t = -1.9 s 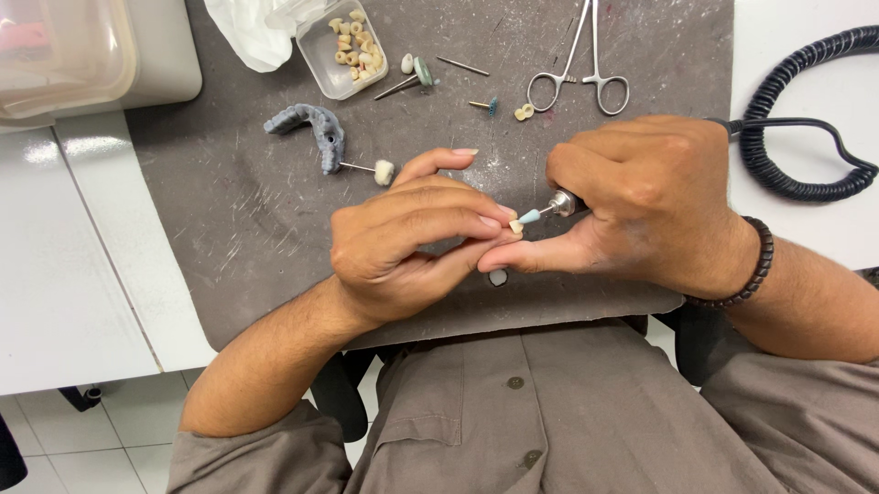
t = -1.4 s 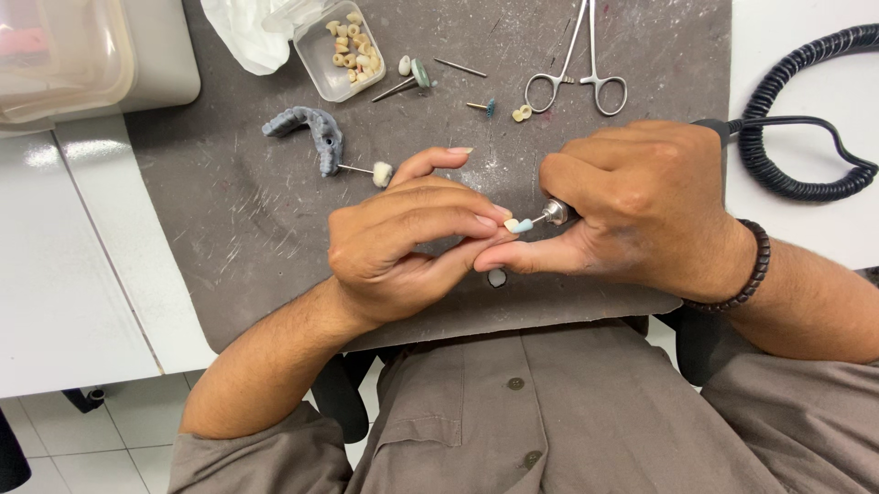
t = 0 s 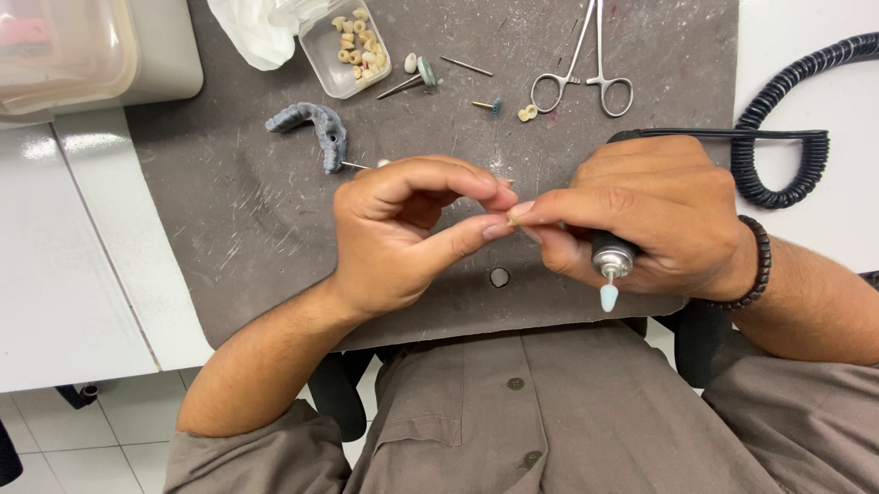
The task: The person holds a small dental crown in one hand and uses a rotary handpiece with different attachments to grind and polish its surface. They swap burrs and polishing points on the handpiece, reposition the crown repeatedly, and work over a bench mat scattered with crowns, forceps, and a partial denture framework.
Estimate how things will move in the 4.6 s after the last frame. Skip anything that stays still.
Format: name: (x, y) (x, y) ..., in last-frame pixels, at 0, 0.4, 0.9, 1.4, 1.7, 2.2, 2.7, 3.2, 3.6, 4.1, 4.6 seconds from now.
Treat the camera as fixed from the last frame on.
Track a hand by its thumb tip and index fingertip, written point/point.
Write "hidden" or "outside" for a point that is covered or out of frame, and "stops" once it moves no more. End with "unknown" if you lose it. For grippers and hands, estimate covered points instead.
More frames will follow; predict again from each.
small ivory dental crown: (512, 220) (504, 223) (502, 206) (500, 192) (500, 197) (498, 199) (499, 197) (496, 200) (499, 203) stops
black corded rotary handpiece: (617, 226) (614, 226) (609, 200) (634, 155) (643, 160) (645, 161) (638, 165) (637, 165) (640, 162) (636, 165) (645, 162)
left hand: (496, 228)/(487, 196) (485, 222)/(490, 208) (483, 222)/(488, 178) (481, 199)/(468, 158) (484, 204)/(470, 164) (484, 203)/(462, 184) (482, 201)/(459, 182) (484, 202)/(458, 184) (478, 199)/(461, 182) (480, 200)/(463, 185) (484, 207)/(462, 181)
right hand: (528, 216)/(524, 203) (521, 222)/(518, 207) (523, 234)/(517, 212) (493, 228)/(580, 178) (492, 229)/(593, 185) (492, 226)/(596, 185) (492, 227)/(585, 191) (491, 221)/(590, 190) (488, 235)/(592, 190) (486, 240)/(587, 198) (489, 227)/(601, 190)

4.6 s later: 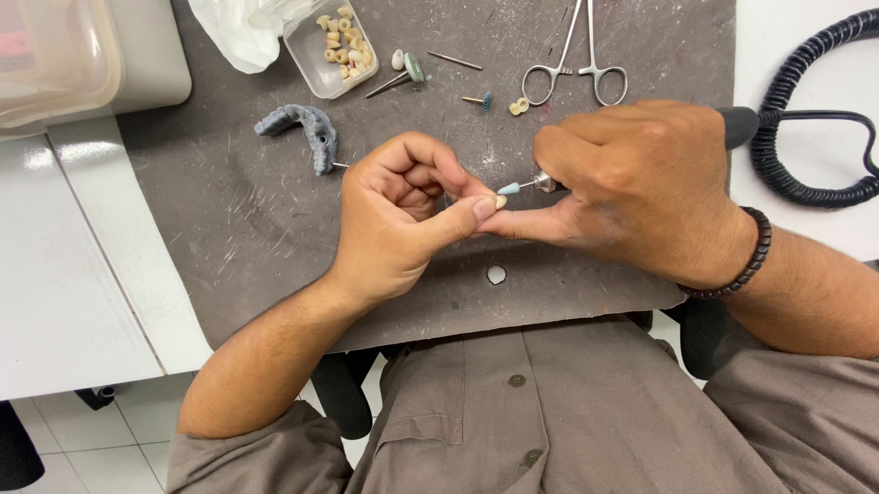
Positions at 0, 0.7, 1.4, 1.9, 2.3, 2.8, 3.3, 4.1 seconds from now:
small ivory dental crown: (499, 202) (492, 206) (495, 210) (510, 248) (511, 251) (512, 256) stops
black corded rotary handpiece: (643, 152) (625, 174) (612, 190) (641, 159) (636, 167) (631, 176) stops
left hand: (479, 203)/(457, 178) (471, 202)/(464, 186) (489, 219)/(484, 199) (472, 259)/(494, 248) (464, 259)/(495, 249) (461, 265)/(497, 255) stops
right hand: (485, 223)/(598, 182) (502, 225)/(532, 190) (513, 219)/(510, 193) (490, 259)/(594, 201) (489, 257)/(592, 210) (493, 257)/(590, 215) stops

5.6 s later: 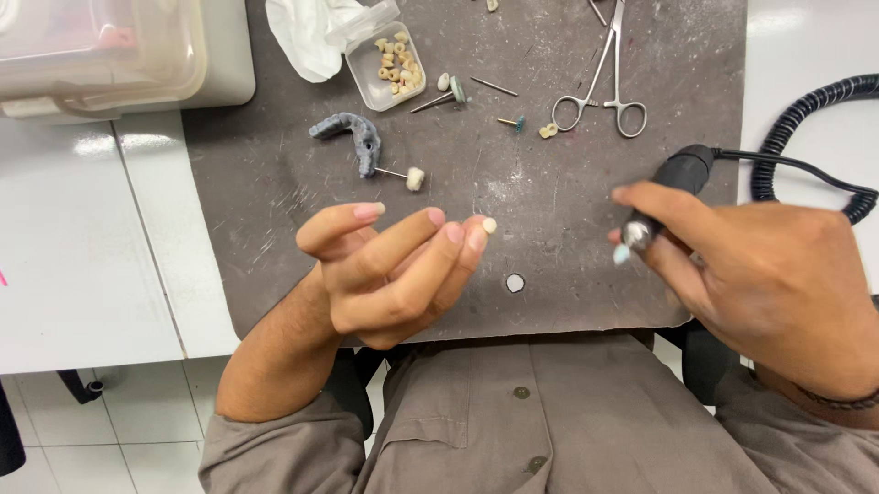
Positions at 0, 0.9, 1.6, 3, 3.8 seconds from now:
small ivory dental crown: (489, 225) (523, 174) (537, 239) (549, 236) (548, 245)
black corded rotary handpiece: (670, 189) hidden (680, 267) (666, 280) (663, 283)
left hand: (467, 220)/(487, 241) (508, 185)/(511, 180) (497, 251)/(522, 249) (531, 246)/(540, 220) (534, 256)/(538, 230)
right hand: (639, 242)/(636, 200) outside (559, 245)/(617, 197) (564, 264)/(626, 245) (560, 267)/(622, 246)

